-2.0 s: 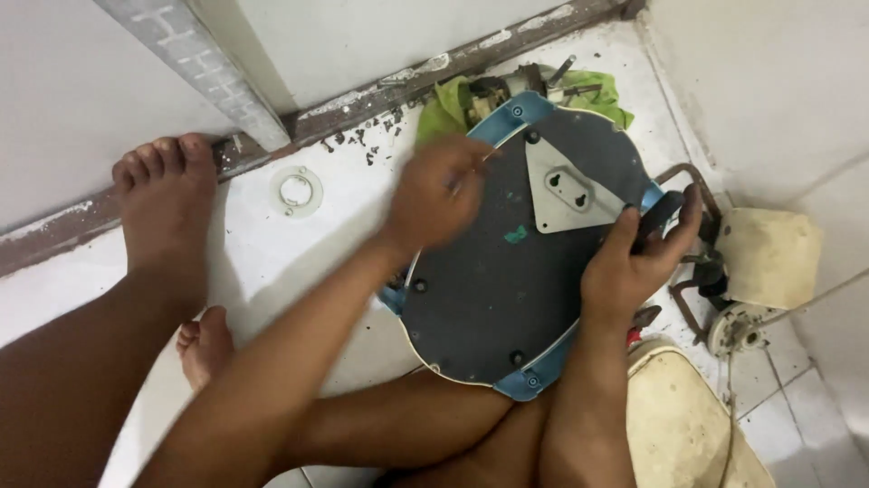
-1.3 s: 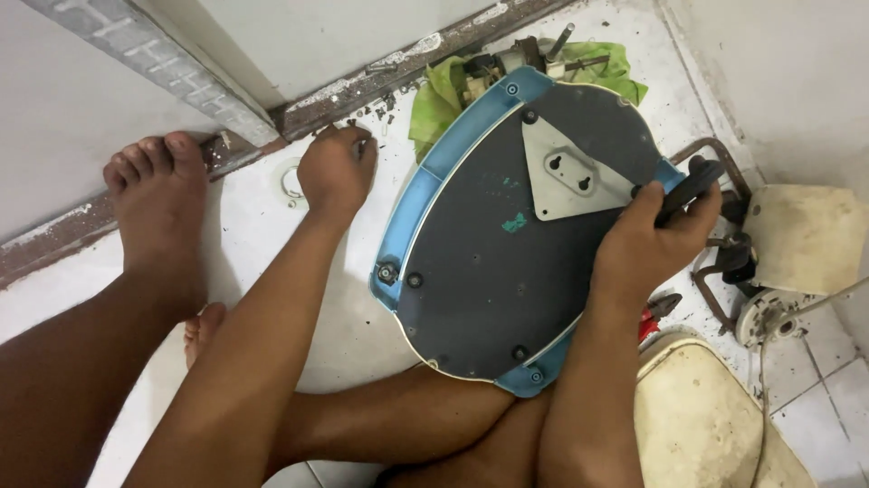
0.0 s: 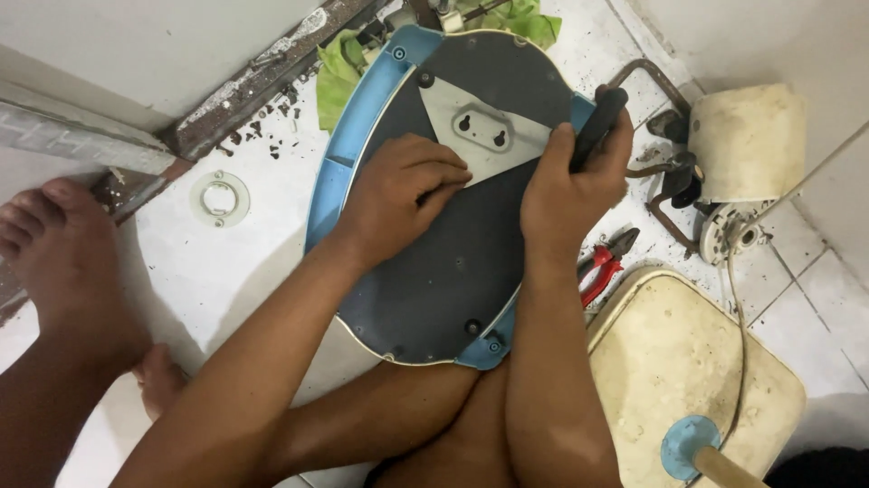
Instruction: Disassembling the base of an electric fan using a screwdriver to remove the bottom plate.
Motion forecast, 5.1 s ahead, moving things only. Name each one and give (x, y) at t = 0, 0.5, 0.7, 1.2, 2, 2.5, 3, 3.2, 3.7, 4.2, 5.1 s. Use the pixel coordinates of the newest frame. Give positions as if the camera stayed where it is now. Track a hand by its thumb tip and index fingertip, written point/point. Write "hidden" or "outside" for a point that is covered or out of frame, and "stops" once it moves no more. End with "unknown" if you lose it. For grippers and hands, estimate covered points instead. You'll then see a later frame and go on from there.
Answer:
blue oval fan base with dark bottom plate: (451, 197) (448, 196) (448, 197) (447, 197) (439, 198) (440, 197) (448, 191) (459, 198) (446, 194) (441, 194) (417, 201)
black-handled screwdriver: (591, 136) (584, 134) (584, 135) (583, 135) (538, 146) (517, 154) (490, 159) (513, 158) (512, 173) (502, 173) (504, 163)
small metal screw: hidden (467, 175) (468, 175) (464, 178) (440, 177) (433, 182) (413, 186) (413, 186) (409, 199) (407, 204) (396, 191)
left hand: (456, 188)/(463, 182) (456, 191)/(463, 184) (457, 189)/(466, 173) (457, 189)/(461, 186) (457, 195)/(455, 182) (458, 193)/(456, 177) (376, 172)/(318, 121) (388, 188)/(352, 157) (393, 179)/(355, 145) (395, 168)/(348, 134) (393, 156)/(350, 128)
right hand: (567, 134)/(604, 95) (561, 133)/(602, 98) (561, 134)/(599, 99) (560, 133)/(597, 96) (515, 146)/(566, 114) (490, 154)/(536, 117) (464, 177)/(492, 130) (484, 175)/(534, 120) (505, 186)/(529, 161) (504, 183)/(511, 174) (490, 166)/(512, 167)

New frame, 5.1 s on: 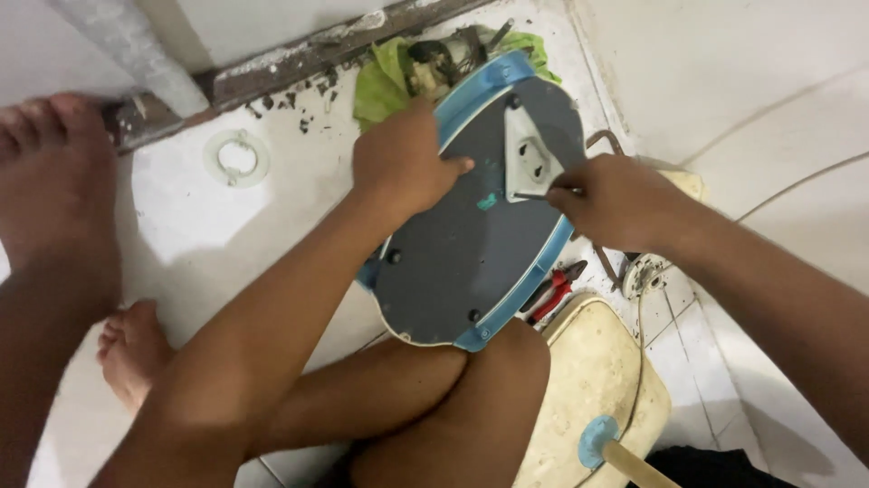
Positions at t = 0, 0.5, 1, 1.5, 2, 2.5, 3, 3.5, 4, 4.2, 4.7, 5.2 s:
blue oval fan base with dark bottom plate: (478, 206) (521, 216) (530, 223) (528, 221) (521, 212) (515, 207) (512, 209) (507, 207) (490, 199) (495, 201) (478, 194) (479, 194)
black-handled screwdriver: (565, 194) (614, 209) (615, 225) (611, 221) (610, 204) (603, 212) (599, 207) (595, 198) (564, 187) (563, 184) stops
small metal screw: (515, 194) (556, 199) (555, 198) (555, 197) (554, 196) (546, 189) (546, 191) (541, 193) (540, 194) (546, 194) (536, 188) (541, 186)
left hand: (470, 162)/(434, 126) (532, 127)/(526, 123) (538, 144)/(532, 126) (539, 138)/(533, 127) (521, 146)/(515, 118) (514, 131)/(514, 114) (502, 140)/(499, 114) (490, 143)/(486, 113) (467, 164)/(429, 124) (469, 165)/(431, 123) (506, 180)/(500, 128) (500, 173)/(487, 97)
right hand: (560, 194)/(563, 199) (621, 223)/(610, 201) (605, 236)/(607, 211) (613, 234)/(611, 209) (614, 222)/(612, 210) (594, 212)/(590, 226) (595, 206)/(596, 227) (602, 202)/(605, 203) (579, 195)/(551, 181) (564, 166)/(558, 151) (569, 171)/(563, 153) (563, 172)/(565, 154)

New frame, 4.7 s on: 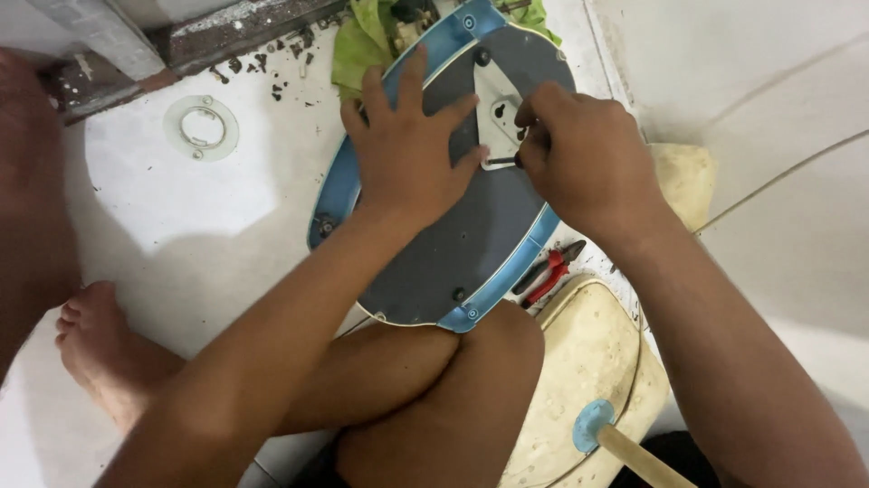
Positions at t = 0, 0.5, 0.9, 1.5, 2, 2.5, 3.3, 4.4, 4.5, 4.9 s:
left hand: (476, 155)/(468, 95) (473, 146)/(454, 59) (471, 140)/(442, 58) (484, 136)/(408, 31) (476, 133)/(404, 30) (443, 114)/(400, 29) (443, 115)/(402, 30) (450, 108)/(404, 26) (450, 110)/(406, 30) (452, 116)/(406, 29)
right hand: (538, 144)/(532, 123) (532, 144)/(535, 123) (545, 161)/(567, 162) (536, 168)/(561, 166) (546, 159)/(549, 158) (530, 157)/(527, 148) (525, 173)/(541, 148) (524, 177)/(544, 164) (538, 172)/(541, 162) (517, 147)/(543, 149)

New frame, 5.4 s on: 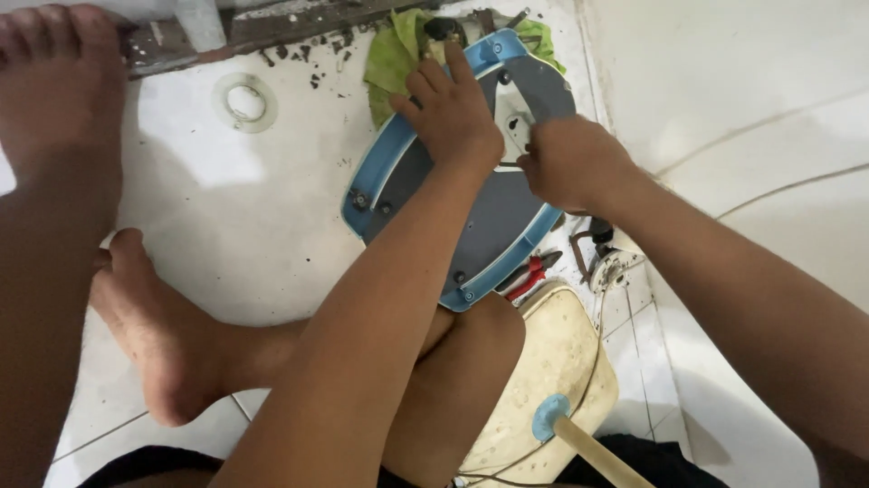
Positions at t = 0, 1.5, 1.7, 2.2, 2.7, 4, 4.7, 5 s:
black-handled screwdriver: (531, 163) (524, 168) (523, 169) (520, 169) (518, 178) (518, 167) (524, 168) (529, 170)
left hand: (471, 125)/(444, 44) (476, 132)/(445, 46) (477, 136)/(445, 47) (493, 141)/(447, 42) stops
right hand: (531, 166)/(548, 162) (547, 177)/(547, 180) (536, 182)/(538, 183) (531, 184)/(543, 192) (531, 181)/(536, 185) (528, 173)/(534, 172) (545, 175)/(547, 173) (535, 178)/(546, 187)

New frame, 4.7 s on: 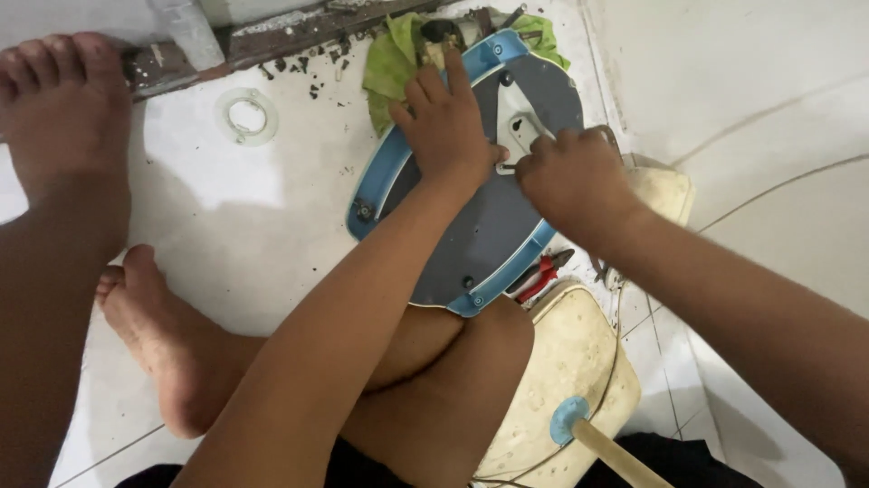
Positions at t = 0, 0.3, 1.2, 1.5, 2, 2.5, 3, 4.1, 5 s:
blue oval fan base with dark bottom plate: (468, 176) (466, 173) (470, 166) (472, 173) (471, 172) (495, 168) (486, 180) (488, 179) (479, 185)
black-handled screwdriver: (527, 168) (532, 170) (520, 165) (533, 178) (521, 180) (575, 162) (593, 161) stops
left hand: (502, 145)/(446, 45) (500, 144)/(445, 42) (499, 139)/(445, 36) (502, 140)/(446, 41) (499, 145)/(448, 49) (440, 146)/(418, 79) (323, 113)/(314, 101) (344, 64)/(340, 56) (394, 247)/(401, 239)
right hand: (548, 175)/(551, 172) (539, 178)/(551, 187) (545, 180)/(541, 173) (525, 178)/(535, 185) (533, 201)/(530, 187) (578, 149)/(568, 155) (593, 149)/(586, 157) (592, 152)/(584, 156) (592, 159)/(586, 161)

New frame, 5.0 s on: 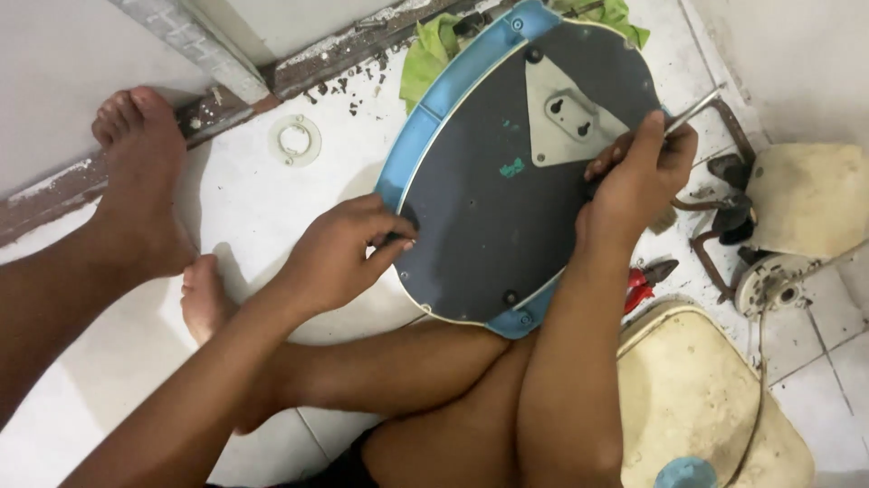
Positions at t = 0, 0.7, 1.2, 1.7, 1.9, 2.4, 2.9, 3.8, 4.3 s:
blue oval fan base with dark bottom plate: (516, 174) (528, 180) (523, 177) (504, 161) (502, 158) (509, 160) (506, 164) (504, 165) (496, 163)
black-handled screwdriver: (665, 133) (678, 142) (659, 146) (454, 246) (442, 264) (425, 265) (421, 279) (438, 258) (435, 290)
small metal screw: (410, 241) (413, 281) (403, 274) (400, 259) (402, 261) hidden hidden hidden (403, 259)
left hand: (401, 246)/(409, 238) (405, 285)/(407, 279) (405, 286)/(403, 270) (402, 269)/(393, 241) (402, 272)/(396, 242) (390, 274)/(398, 247) (388, 260)/(398, 248) (399, 264)/(400, 257) (396, 259)/(400, 253)
right hand: (664, 120)/(656, 125) (669, 129)/(661, 134) (647, 136)/(644, 138) (452, 259)/(452, 239) (429, 280)/(432, 256) (398, 269)/(414, 253) (403, 276)/(413, 273) (406, 277)/(431, 268) (429, 302)/(416, 273)

